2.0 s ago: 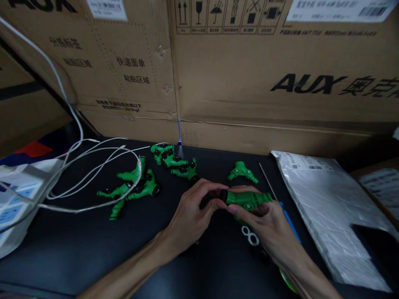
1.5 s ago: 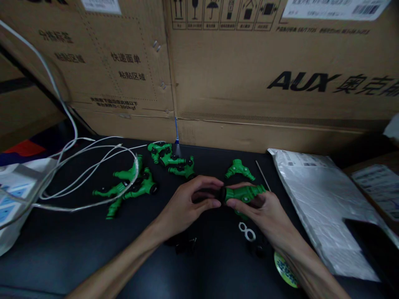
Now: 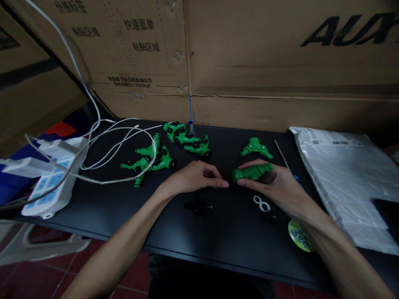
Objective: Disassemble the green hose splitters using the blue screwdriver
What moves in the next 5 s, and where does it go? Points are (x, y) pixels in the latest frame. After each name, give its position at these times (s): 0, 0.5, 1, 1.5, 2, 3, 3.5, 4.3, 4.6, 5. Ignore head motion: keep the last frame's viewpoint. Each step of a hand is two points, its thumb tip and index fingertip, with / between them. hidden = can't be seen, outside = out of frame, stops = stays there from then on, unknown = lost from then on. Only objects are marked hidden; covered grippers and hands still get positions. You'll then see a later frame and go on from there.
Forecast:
green Y-shaped hose splitter: (252, 173) (283, 157) (280, 162) (278, 163) (278, 165) (272, 170) (265, 175) (273, 170) (294, 157) (288, 164)
black threaded cap: (213, 175) (225, 187) (235, 192) (235, 191) (241, 193) (250, 196) stops
white plastic washer: hidden (275, 155) (282, 167) (274, 167) (277, 167) (273, 174) (266, 172) (255, 169) (252, 176) (263, 192)
thin white sealing ring: hidden (227, 189) (236, 193) (236, 192) (242, 194) (251, 196) stops
left hand: (230, 186)/(224, 186) (232, 199)/(231, 191) (237, 202)/(245, 190) (237, 202)/(246, 189) (240, 201)/(250, 191) (249, 184)/(258, 177) (247, 188)/(252, 188) (257, 181)/(255, 176) (246, 179)/(248, 178) (263, 190)/(260, 178)
right hand: (237, 181)/(239, 170) (271, 159)/(269, 152) (270, 171)/(267, 155) (266, 172)/(265, 157) (267, 168)/(265, 157) (266, 179)/(261, 163) (255, 190)/(255, 177) (258, 178)/(262, 166) (279, 161)/(284, 151) (277, 168)/(277, 152)

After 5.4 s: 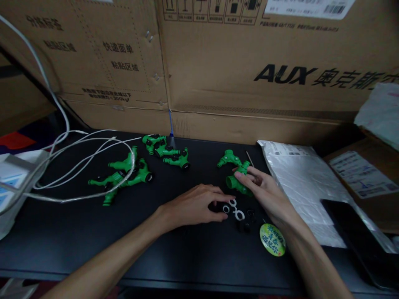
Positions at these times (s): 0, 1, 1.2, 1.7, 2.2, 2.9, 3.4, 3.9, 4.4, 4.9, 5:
green Y-shaped hose splitter: (240, 180) (218, 192) stops
black threaded cap: (224, 208) (221, 186) (223, 188) (226, 186) (229, 184) (227, 187) (226, 189) (224, 181) (221, 176) (219, 173) (215, 174)
thin white sealing ring: (226, 209) (221, 187) (223, 187) (226, 187) (229, 185) (227, 188) (226, 190) hidden hidden hidden hidden
round green pin badge: (272, 240) (272, 240) (272, 240) (272, 240) (272, 240) (272, 240) (272, 240) (272, 240) (280, 230) (288, 204) (284, 188)
left hand: (228, 218)/(239, 200) (225, 201)/(227, 180) (226, 203)/(228, 181) (225, 193)/(229, 181) (225, 194)/(228, 186) (225, 195)/(227, 190) (227, 203)/(232, 182) (227, 192)/(229, 175) (222, 179)/(224, 168) (216, 177)/(222, 162) (212, 178)/(219, 163)
right hand: (233, 174)/(236, 177) (230, 185)/(221, 178) (227, 191)/(222, 185) (228, 196)/(227, 185) (228, 194)/(231, 186) (223, 195)/(224, 183) (225, 195)/(223, 184) (275, 231)/(281, 219) (279, 237)/(276, 223) (272, 207)/(266, 211) (261, 190)/(257, 194)

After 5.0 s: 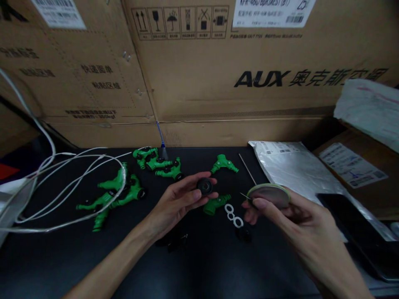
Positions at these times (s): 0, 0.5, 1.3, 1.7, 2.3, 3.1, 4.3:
black threaded cap: (204, 186) (193, 178) (197, 187) (197, 186) (199, 187) (198, 191) hidden
round green pin badge: (269, 196) (207, 166) (214, 180) (214, 182) (212, 182) (216, 183) (213, 190)
left hand: (202, 190)/(207, 173) (198, 186)/(195, 169) (198, 194)/(196, 183) (198, 193)/(198, 182) (195, 197)/(200, 185) (196, 194)/(192, 192) unknown
right hand: (250, 198)/(248, 201) (203, 185)/(204, 182) (207, 191)/(208, 197) (206, 192)/(209, 199) (206, 190)/(208, 196) (210, 197)/(208, 197) (213, 204)/(205, 194)

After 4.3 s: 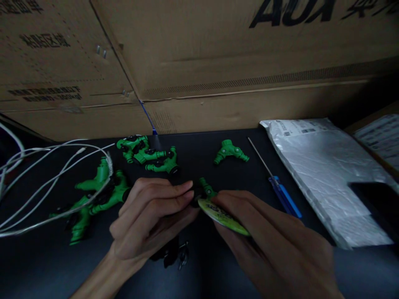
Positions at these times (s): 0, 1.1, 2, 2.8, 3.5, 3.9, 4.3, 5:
green Y-shaped hose splitter: (206, 189) (206, 189) (206, 189) (206, 189) (206, 189) (206, 189) (206, 189) (222, 206)
black threaded cap: hidden (200, 197) (193, 179) (208, 194) (212, 197) (227, 222) (259, 190) (256, 198)
thin white sealing ring: hidden hidden (195, 177) hidden hidden (218, 212) (226, 220) (237, 231)
round green pin badge: (223, 217) (223, 214) (301, 236) (301, 242) stops
right hand: (221, 219)/(208, 205) (221, 216)/(204, 211) (276, 238)/(276, 232) (294, 234)/(290, 216) (207, 208)/(193, 187) (230, 226)/(206, 211) (257, 204)/(250, 185) (249, 208)/(244, 197)

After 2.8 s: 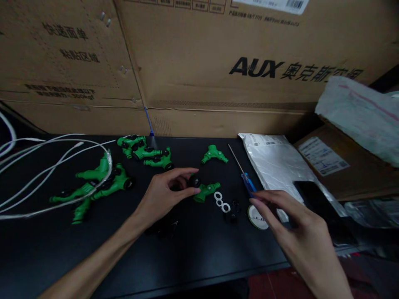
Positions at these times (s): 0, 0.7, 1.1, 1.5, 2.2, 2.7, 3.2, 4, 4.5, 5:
green Y-shaped hose splitter: (205, 192) (205, 192) (205, 192) (205, 192) (205, 186) (221, 173) (218, 170) stops
black threaded cap: (195, 181) (199, 182) (207, 193) (229, 176) (230, 189) (229, 193) hidden hidden hidden hidden
thin white sealing ring: hidden hidden (202, 195) (208, 203) (215, 215) stops
green hose splitter with black valves: (160, 161) (160, 161) (160, 161) (160, 161) (160, 161) (160, 161) (160, 161) (179, 175) (183, 189) (185, 189)
left hand: (199, 190)/(198, 172) (196, 189)/(197, 167) (200, 195)/(203, 177) (212, 221)/(223, 219) (208, 196)/(209, 177) (220, 177)/(223, 167) (178, 177)/(176, 160) (174, 187)/(179, 175) (171, 191)/(180, 181) (191, 190)/(189, 182)
right hand: (247, 202)/(247, 193) (195, 186)/(185, 176) (209, 193)/(194, 188) (227, 184)/(224, 175) (225, 196)/(222, 189) (224, 198)/(221, 190) (217, 179)/(215, 168) (237, 182)/(235, 174) (254, 222)/(260, 205) (251, 216)/(259, 207)

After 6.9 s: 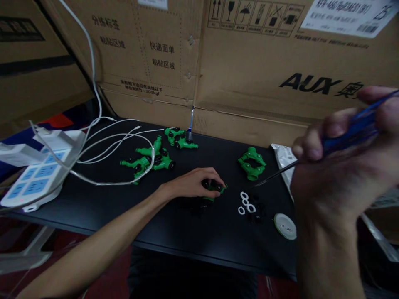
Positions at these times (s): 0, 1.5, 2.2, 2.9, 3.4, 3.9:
blue-handled screwdriver: (321, 149) (268, 148) (263, 150) (253, 140) (252, 146) (240, 146)
right hand: (385, 99)/(353, 105) (287, 95)/(293, 119) (298, 101)/(260, 120) (316, 76)/(279, 115) (304, 70)/(279, 117) (279, 87)/(265, 111)

